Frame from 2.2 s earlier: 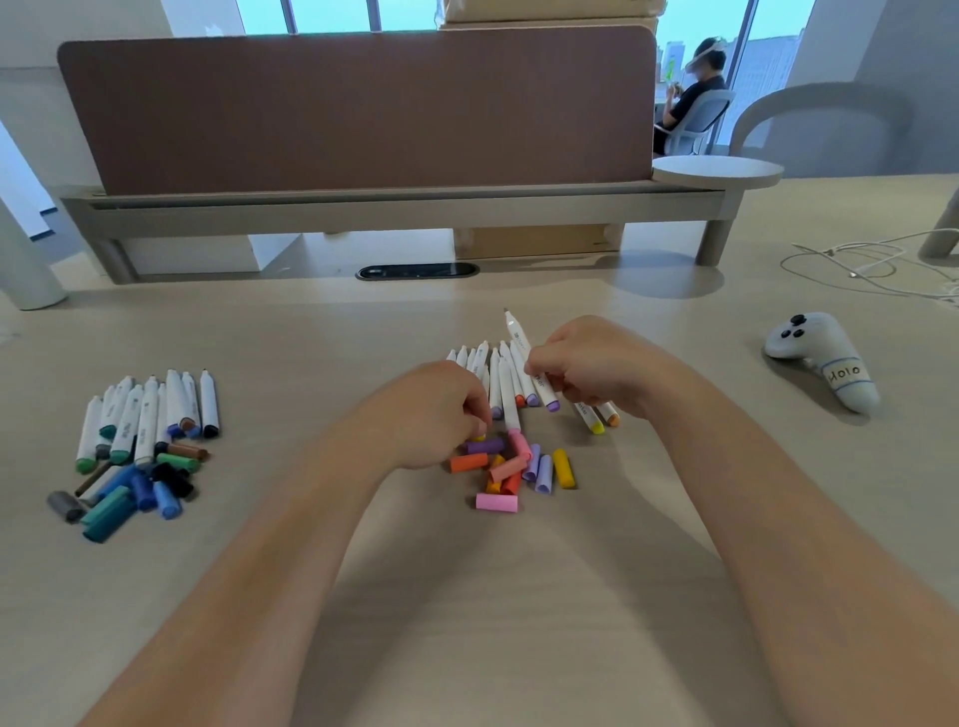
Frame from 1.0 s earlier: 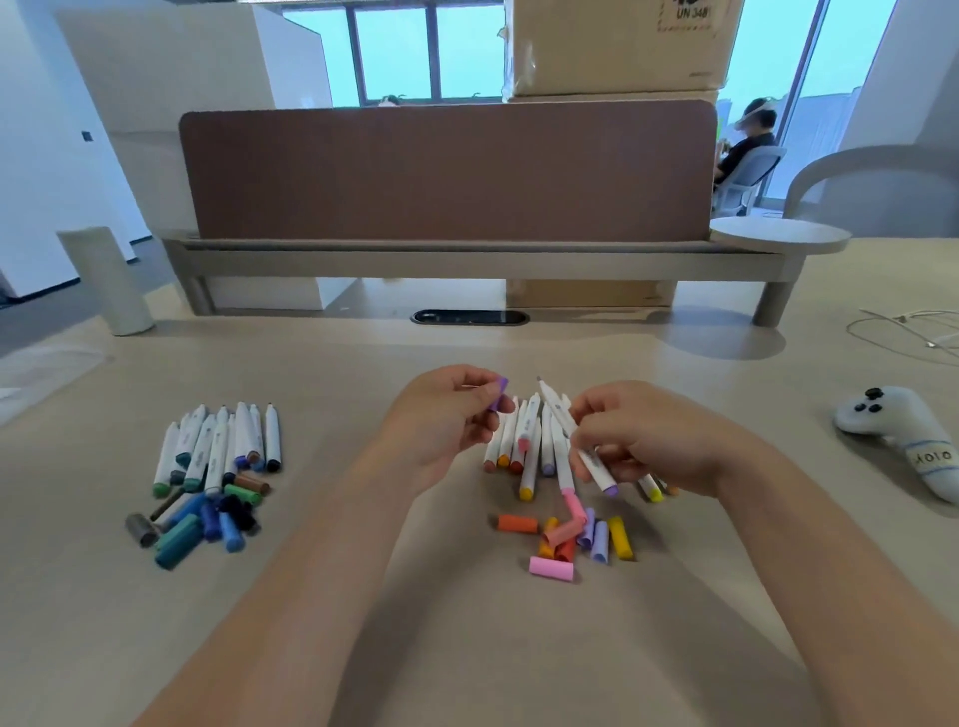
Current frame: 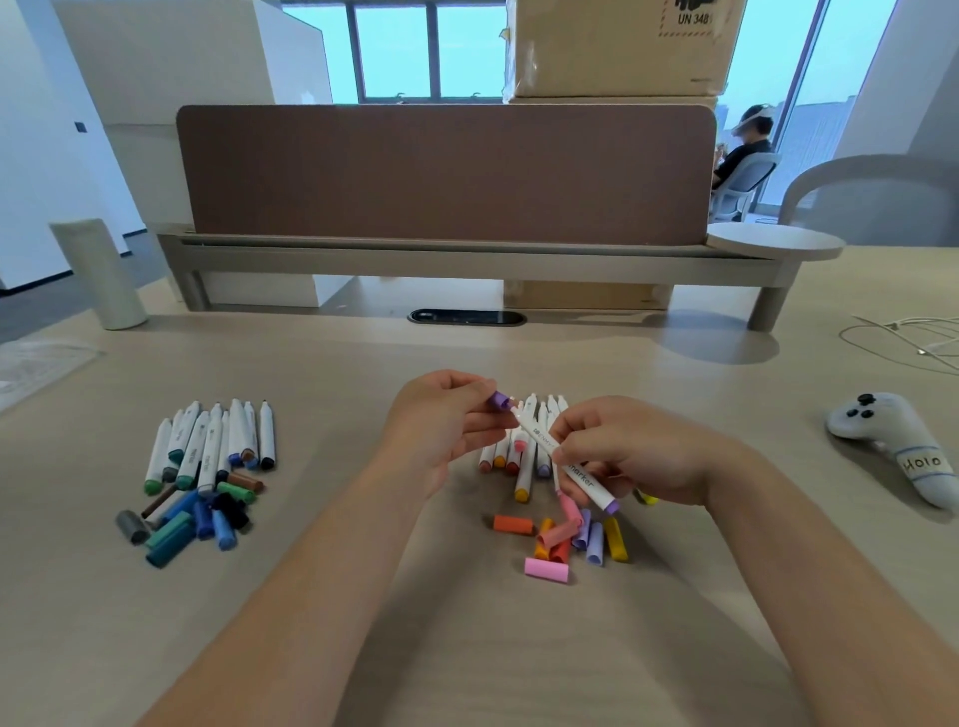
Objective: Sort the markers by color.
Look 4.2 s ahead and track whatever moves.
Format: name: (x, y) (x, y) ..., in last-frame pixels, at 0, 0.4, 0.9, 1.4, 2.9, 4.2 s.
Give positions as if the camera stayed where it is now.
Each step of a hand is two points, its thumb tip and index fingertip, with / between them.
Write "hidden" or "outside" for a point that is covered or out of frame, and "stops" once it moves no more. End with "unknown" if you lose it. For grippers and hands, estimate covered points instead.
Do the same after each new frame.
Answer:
white marker with purple end: (565, 460) (565, 443) (618, 433) (641, 484) stops
purple marker cap: (499, 400) (512, 405) (582, 394) hidden hidden hidden
white marker with lavender end: (574, 439) (574, 439) (574, 439) (574, 439) (622, 422) (564, 457)
lavender marker cap: (583, 528) (583, 528) (583, 528) (583, 528) (590, 482) (504, 386)
left hand: (493, 386)/(496, 390) (505, 392)/(505, 397) (520, 388)/(536, 398) (516, 388)/(535, 403) (593, 482)/(592, 475) (499, 384)/(499, 378)
right hand: (551, 454)/(546, 465) (546, 428)/(536, 438) (606, 422)/(618, 442) (582, 428)/(589, 426) (602, 435)/(616, 446) (548, 460)/(545, 475)

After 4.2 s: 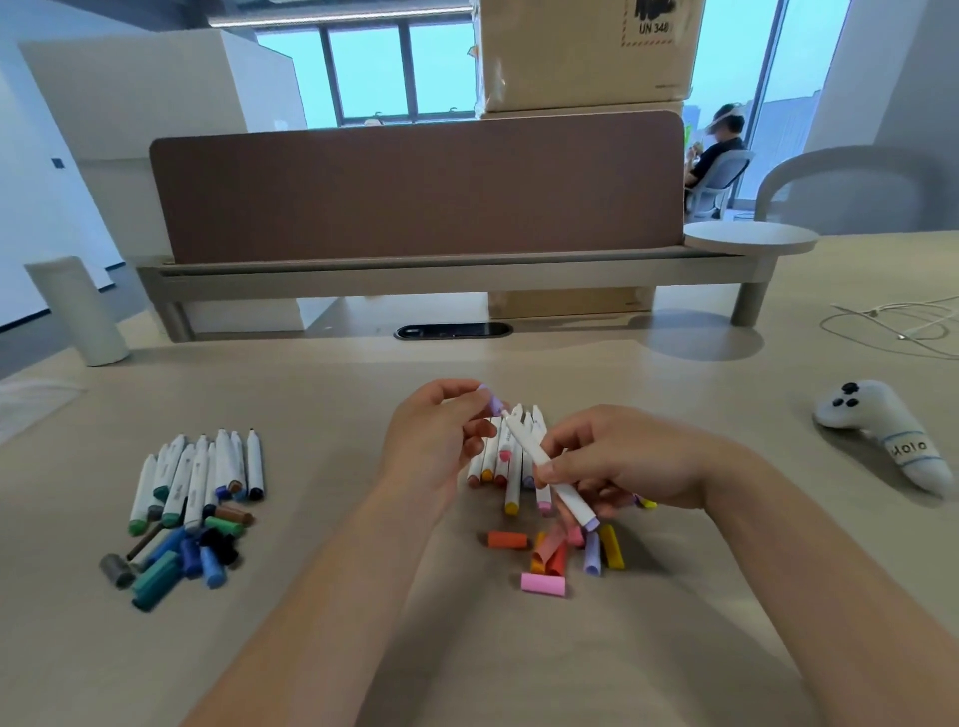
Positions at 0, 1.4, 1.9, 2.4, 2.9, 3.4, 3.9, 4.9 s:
white marker with lavender end: (550, 471) (611, 468) (618, 479) (627, 492) stops
lavender marker cap: (491, 400) (575, 424) hidden hidden hidden hidden hidden hidden
white marker with orange end: hidden (546, 443) (548, 440) (571, 443) (538, 424) (548, 421) (548, 421) (524, 468)
orange marker cap: (508, 540) (508, 540) (508, 540) (508, 540) (518, 524) (518, 526) (520, 446) (483, 407)
left hand: (485, 398)/(486, 392) (490, 393)/(508, 395) (475, 387)/(497, 390) (517, 469)/(511, 479) (515, 550)/(503, 533) (525, 523)/(529, 516) (524, 443)/(521, 447) (470, 394)/(472, 391)
right hand: (538, 473)/(536, 488) (600, 437)/(608, 438) (560, 449)/(566, 447) (573, 455)/(587, 464) (547, 444)/(547, 447) (546, 441)/(551, 437) (544, 433)/(547, 435) (516, 471)/(517, 481)

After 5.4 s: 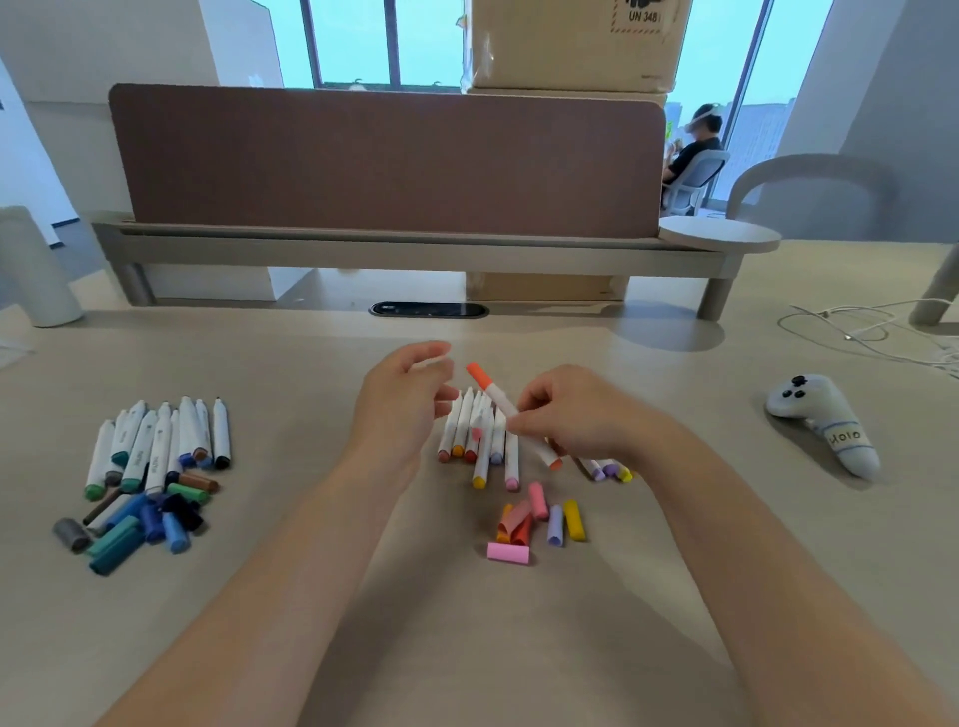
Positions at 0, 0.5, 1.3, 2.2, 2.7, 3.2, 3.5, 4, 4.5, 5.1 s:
white marker with orange end: (518, 424) (572, 454) (582, 472) stops
orange marker cap: (478, 375) (539, 411) hidden hidden hidden hidden hidden hidden hidden hidden
white marker with pink end: (512, 457) (512, 457) (534, 438) (579, 470) (568, 462) (540, 446) (515, 422) (508, 444) (515, 441) (517, 436)
pink marker cap: (508, 553) (508, 553) (508, 553) (508, 553) (512, 559) (479, 424) (447, 376) (451, 388) (465, 385) (478, 387)
left hand: (441, 364)/(448, 349) (456, 374)/(472, 383) (526, 462)/(500, 464) (528, 524)/(513, 510) (525, 556)/(498, 547) (478, 421)/(483, 420) (443, 372)/(446, 365) (444, 376)/(450, 368) (455, 388)/(465, 390) (453, 374)/(464, 382)
right hand: (508, 420)/(515, 432) (556, 428)/(557, 416) (523, 445)/(541, 462) (564, 457)/(587, 473) (553, 450)/(575, 461) (540, 436)/(537, 439) (504, 409)/(500, 419) (489, 431)/(487, 447) (495, 426)/(490, 440) (498, 414)/(489, 423)

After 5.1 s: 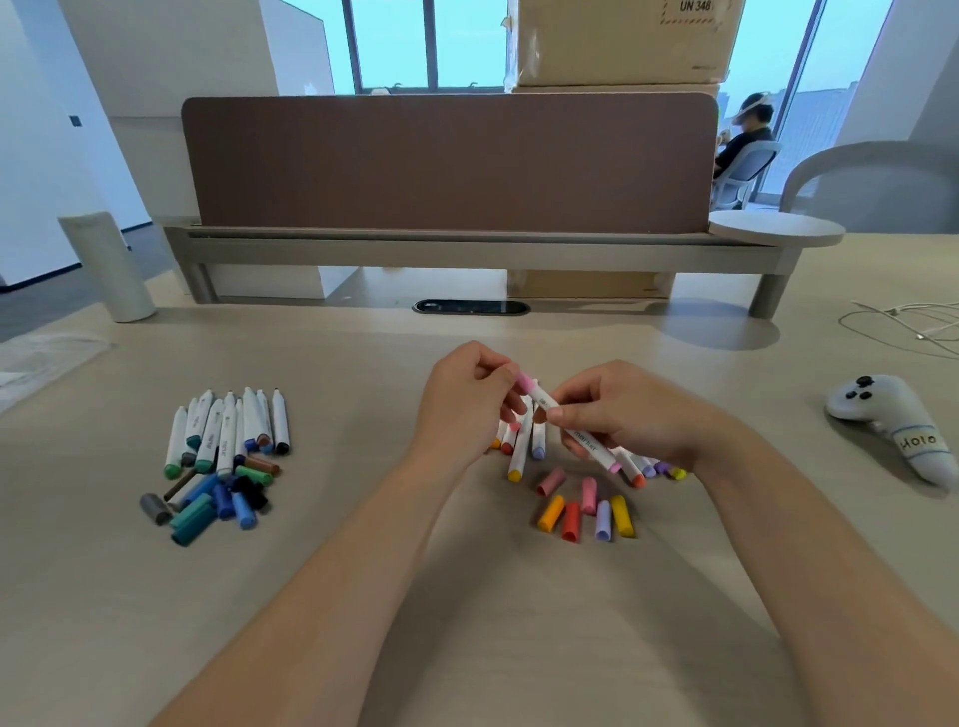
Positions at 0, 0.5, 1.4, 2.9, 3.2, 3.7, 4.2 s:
white marker with pink end: (572, 427) (616, 451) (628, 464) stops
pink marker cap: (524, 382) (575, 407) stops
white marker with periwinkle end: (538, 436) (538, 436) hidden (538, 389) (551, 404) (524, 402) (536, 413)
periwinkle marker cap: (602, 520) (602, 520) (602, 520) (602, 520) (602, 520) (607, 533) (583, 364)
left hand: (500, 369)/(511, 376) (501, 374)/(515, 373) (528, 432)/(525, 426) (531, 400)/(512, 432) (543, 432)/(540, 458) (514, 437)/(513, 460) (516, 438)/(526, 436)
right hand: (545, 409)/(535, 418) (585, 433)/(605, 436) (575, 450)/(594, 451) (592, 479)/(617, 468) (591, 510)/(617, 501) (582, 514)/(612, 520) (582, 369)/(582, 373)

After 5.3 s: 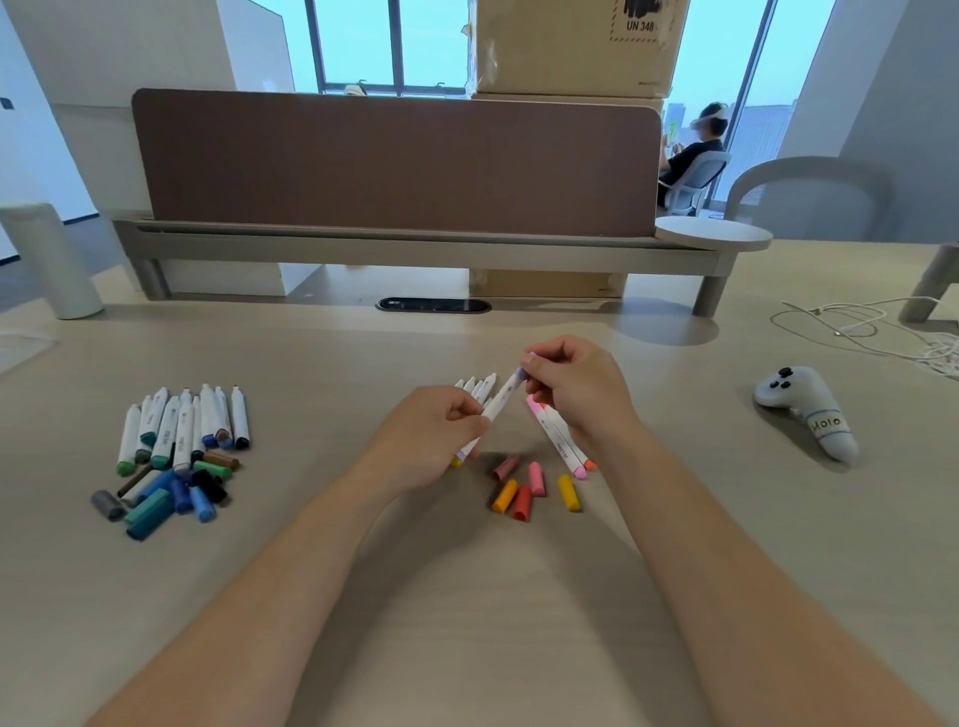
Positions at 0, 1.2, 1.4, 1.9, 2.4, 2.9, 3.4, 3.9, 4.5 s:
white marker with periwinkle end: (491, 412) (530, 438) stops
periwinkle marker cap: (523, 370) (509, 402) stops
white marker with coral pink end: hidden hidden hidden (501, 390) (505, 388) (475, 366) (448, 371) (471, 381) (481, 396)
coral pink marker cap: (536, 478) (536, 478) (536, 478) (536, 478) (536, 478) (536, 478) (536, 406) (535, 337) (525, 352)
left hand: (483, 417)/(486, 429) (482, 394)/(460, 401) (490, 396)/(468, 396) (483, 405)/(472, 407) (485, 410)/(476, 412) (467, 382)/(460, 416) (447, 402)/(455, 416) (458, 401)/(468, 409) (466, 411)/(474, 420)
right hand: (529, 361)/(526, 360) (513, 376)/(516, 368) (507, 385)/(514, 387) (511, 398)/(520, 412) (515, 394)/(523, 409) (520, 466)/(537, 466) (516, 459)/(529, 427) (543, 334)/(530, 343) (543, 341)/(519, 341)

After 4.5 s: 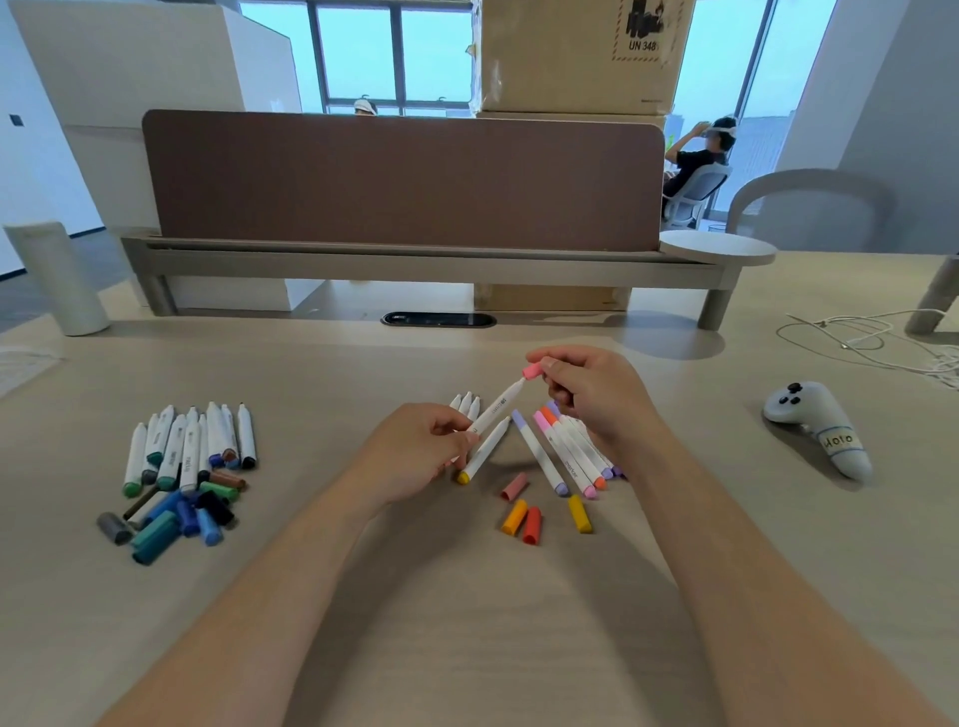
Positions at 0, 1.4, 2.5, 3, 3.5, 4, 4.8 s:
white marker with coral pink end: (490, 415) (554, 447) (555, 459) stops
coral pink marker cap: (533, 370) (530, 399) (528, 422) (528, 422) (528, 422) hidden hidden
white marker with yellow end: (484, 450) (488, 446) (494, 457) (485, 461) (479, 470) (483, 448) (527, 414)
yellow marker cap: (580, 514) (580, 514) hidden (557, 442) (541, 401) (526, 418) (527, 362)
left hand: (474, 430)/(482, 438) (484, 444)/(463, 417) (484, 468)/(491, 468) (475, 475)/(476, 474) (467, 481)/(473, 481) (463, 454)/(470, 471) (455, 401)/(454, 423)
right hand: (551, 359)/(527, 359) (528, 397)/(527, 388) (566, 503)/(611, 515) (563, 452)/(573, 461) (564, 395)/(538, 399) (546, 407)/(520, 418) (515, 360)/(527, 358)

